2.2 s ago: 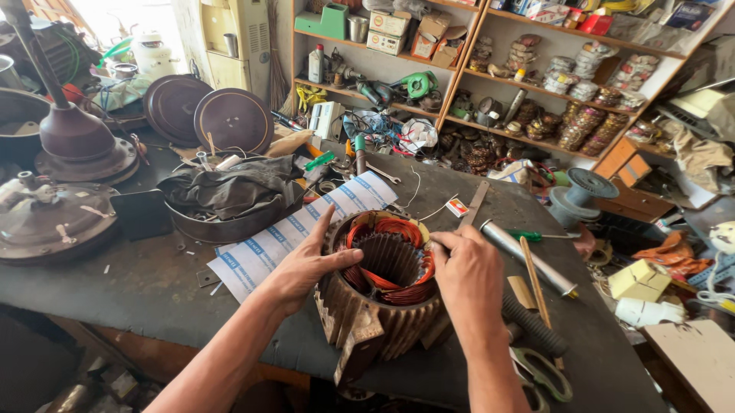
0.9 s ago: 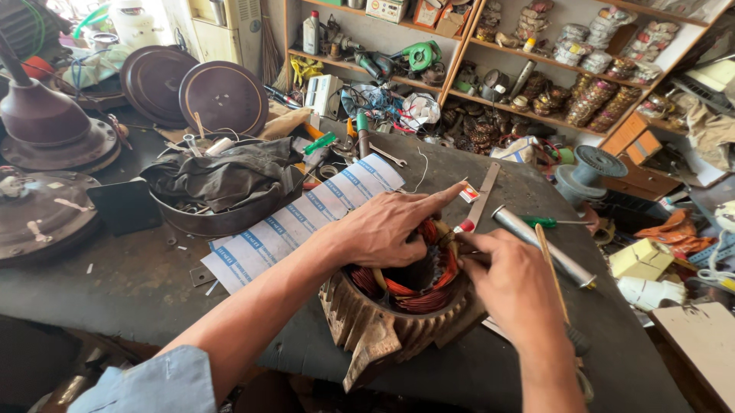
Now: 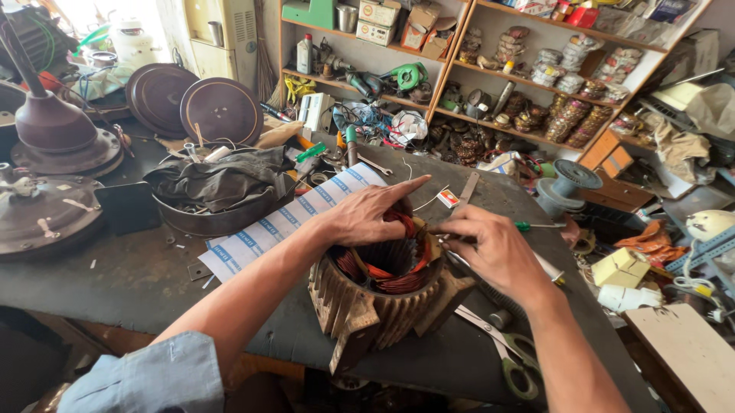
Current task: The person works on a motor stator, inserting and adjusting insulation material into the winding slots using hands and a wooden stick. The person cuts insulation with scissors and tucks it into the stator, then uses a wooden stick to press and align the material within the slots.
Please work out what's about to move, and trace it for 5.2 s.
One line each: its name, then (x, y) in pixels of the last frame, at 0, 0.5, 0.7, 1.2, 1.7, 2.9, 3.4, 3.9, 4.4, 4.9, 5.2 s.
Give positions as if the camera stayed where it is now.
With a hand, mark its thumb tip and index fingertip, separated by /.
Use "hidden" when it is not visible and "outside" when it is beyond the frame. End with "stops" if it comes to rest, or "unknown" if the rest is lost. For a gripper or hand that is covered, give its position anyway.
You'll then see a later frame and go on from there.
curved yellow insulation paper: (421, 239) (425, 232) (426, 238) (429, 232) (458, 250) (503, 378) (508, 391) (511, 399) outside outside outside
green-handled scissors: (502, 341) (502, 341) (502, 341) (502, 341) (502, 341) outside outside outside outside outside outside
left hand: (403, 231)/(424, 172) (394, 236)/(428, 171) (399, 227)/(431, 173) (417, 208)/(442, 173) (469, 256)/(459, 189) (512, 384)/(464, 303) (519, 397)/(474, 314) (524, 404)/(479, 319) outside/(483, 329) (513, 409)/(479, 335) outside/(481, 342)
right hand: (448, 250)/(438, 226) (488, 263)/(483, 244) (503, 312)/(502, 292) (436, 233)/(436, 216) (517, 272)/(517, 259) outside outside outside outside outside outside

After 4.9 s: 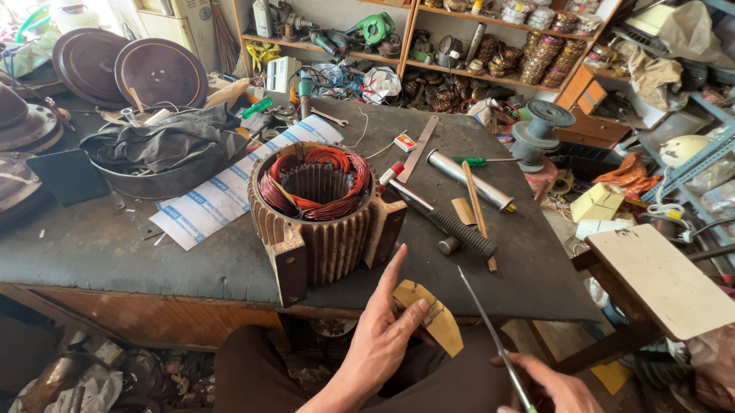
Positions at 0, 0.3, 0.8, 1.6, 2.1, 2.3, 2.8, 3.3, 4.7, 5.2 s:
curved yellow insulation paper: (431, 315) (436, 329) (435, 346) (426, 331) (410, 310) (410, 312) (407, 267) (405, 173) (343, 150) (351, 155)
green-handled scissors: (502, 353) (487, 358) (484, 352) (500, 344) (472, 359) (493, 312) (439, 257) (432, 246) stops
left hand: (425, 302)/(402, 248) (431, 316)/(404, 254) (433, 327)/(405, 263) (427, 326)/(422, 277) (412, 307)/(397, 261) (413, 310)/(405, 265) (411, 270)/(418, 227) (369, 189)/(362, 123) (313, 147)/(323, 126) (321, 144)/(332, 117)
right hand: (504, 408)/(507, 365) (489, 405)/(489, 350) (508, 398)/(497, 347) (500, 397)/(494, 351) (473, 398)/(471, 363) (477, 354)/(502, 294) (452, 256)/(448, 234) (418, 185)/(423, 168) (358, 159)/(362, 153) (360, 158)/(364, 143)

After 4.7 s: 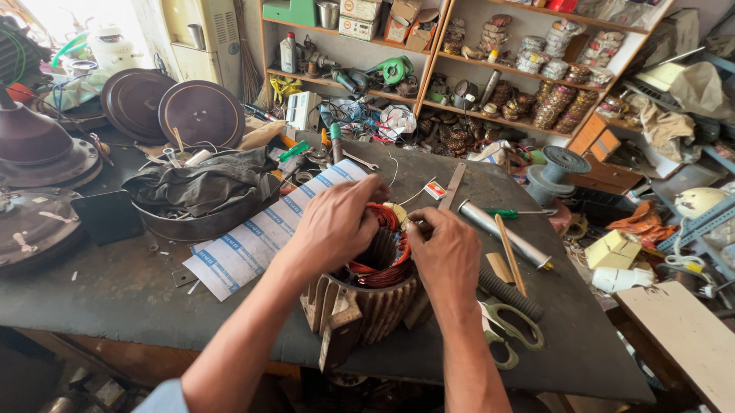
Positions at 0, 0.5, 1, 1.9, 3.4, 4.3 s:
left hand: (368, 214)/(379, 191) (371, 205)/(383, 178) (368, 206)/(378, 179) (369, 208)/(378, 180) (369, 214)/(390, 179) (370, 220)/(393, 179)
right hand: (410, 224)/(414, 217) (410, 221)/(414, 206) (399, 218)/(403, 206) (406, 218)/(409, 210) (410, 241)/(417, 215) (412, 230)/(400, 207)

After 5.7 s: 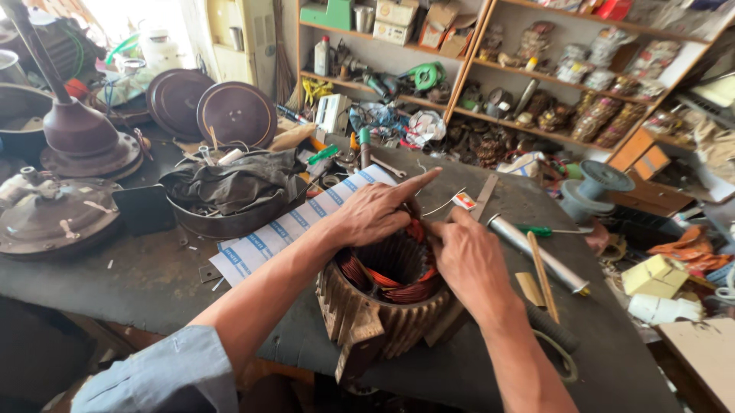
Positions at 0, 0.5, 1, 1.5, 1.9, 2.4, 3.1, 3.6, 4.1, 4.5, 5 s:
curved yellow insulation paper: (421, 225) hidden hidden hidden (439, 244) (439, 244) (439, 244) hidden hidden hidden hidden
left hand: (403, 221)/(435, 160) (401, 221)/(432, 161) (402, 217)/(429, 155) (401, 208)/(422, 160) (420, 313)/(432, 247) (396, 325)/(420, 243) (405, 369)/(417, 328) (406, 397)/(407, 365) (433, 356)/(394, 283) (432, 363)/(393, 292) (433, 357)/(390, 290)
right hand: (438, 240)/(426, 223) (430, 237)/(430, 218) (428, 233)/(429, 198) (506, 305)/(515, 276) (532, 327)/(533, 305) (469, 271)/(468, 259) (435, 311)/(422, 299) (429, 343)/(413, 328) (427, 339)/(411, 313) (435, 329)/(418, 314) (436, 330)/(418, 314)

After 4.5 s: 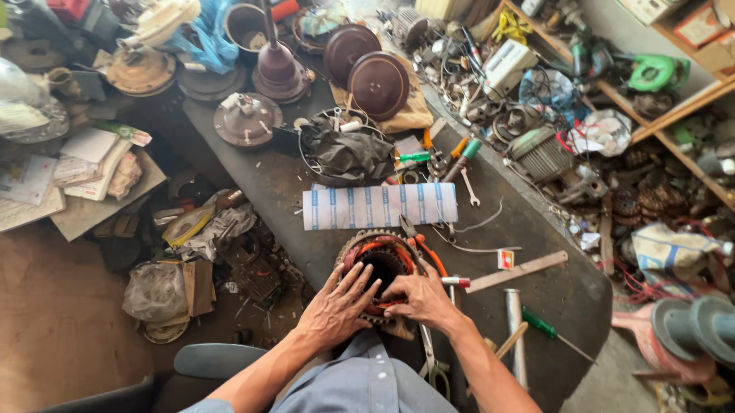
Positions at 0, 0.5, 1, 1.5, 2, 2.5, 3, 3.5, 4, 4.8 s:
left hand: (370, 327)/(376, 279) (371, 325)/(374, 278) (382, 333)/(387, 286) (376, 319)/(389, 293) (388, 327)/(407, 303) (393, 332)/(409, 307) (398, 332)/(409, 303) stops
right hand: (384, 314)/(386, 299) (385, 315)/(385, 300) (406, 289)/(405, 280) (405, 300)/(399, 290) (417, 280)/(419, 273) (411, 283)/(419, 269) (417, 288)/(418, 270) (414, 284)/(417, 274) (412, 283)/(414, 267) (408, 268)/(415, 254)

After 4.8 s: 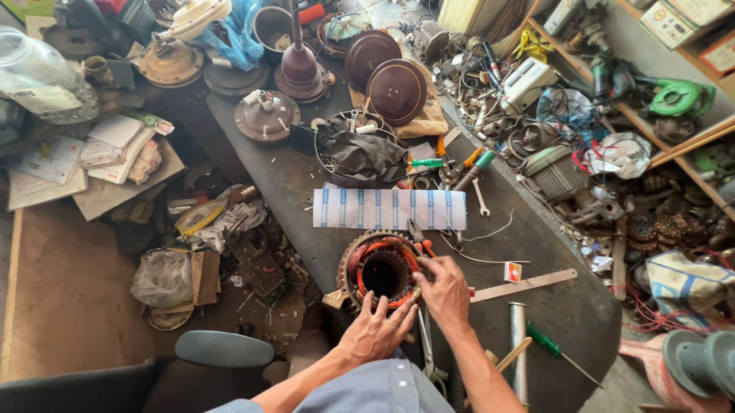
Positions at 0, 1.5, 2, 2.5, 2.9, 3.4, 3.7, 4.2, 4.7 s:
wooden stick: (502, 365) (502, 365) (502, 365) (502, 365) (515, 371) (516, 291) (516, 203) (482, 205) (459, 200)
left hand: (401, 335)/(412, 305) (371, 301)/(345, 254) (366, 281)/(333, 252) (362, 283)/(336, 255) (363, 281)/(339, 254) stops
right hand: (415, 272)/(422, 258) (411, 351)/(436, 311) (437, 334)/(445, 311) (512, 358)/(513, 348) (498, 395)/(490, 384) (549, 327)/(544, 324) (471, 258)/(481, 256) (441, 252)/(449, 253) (421, 248)/(420, 250)

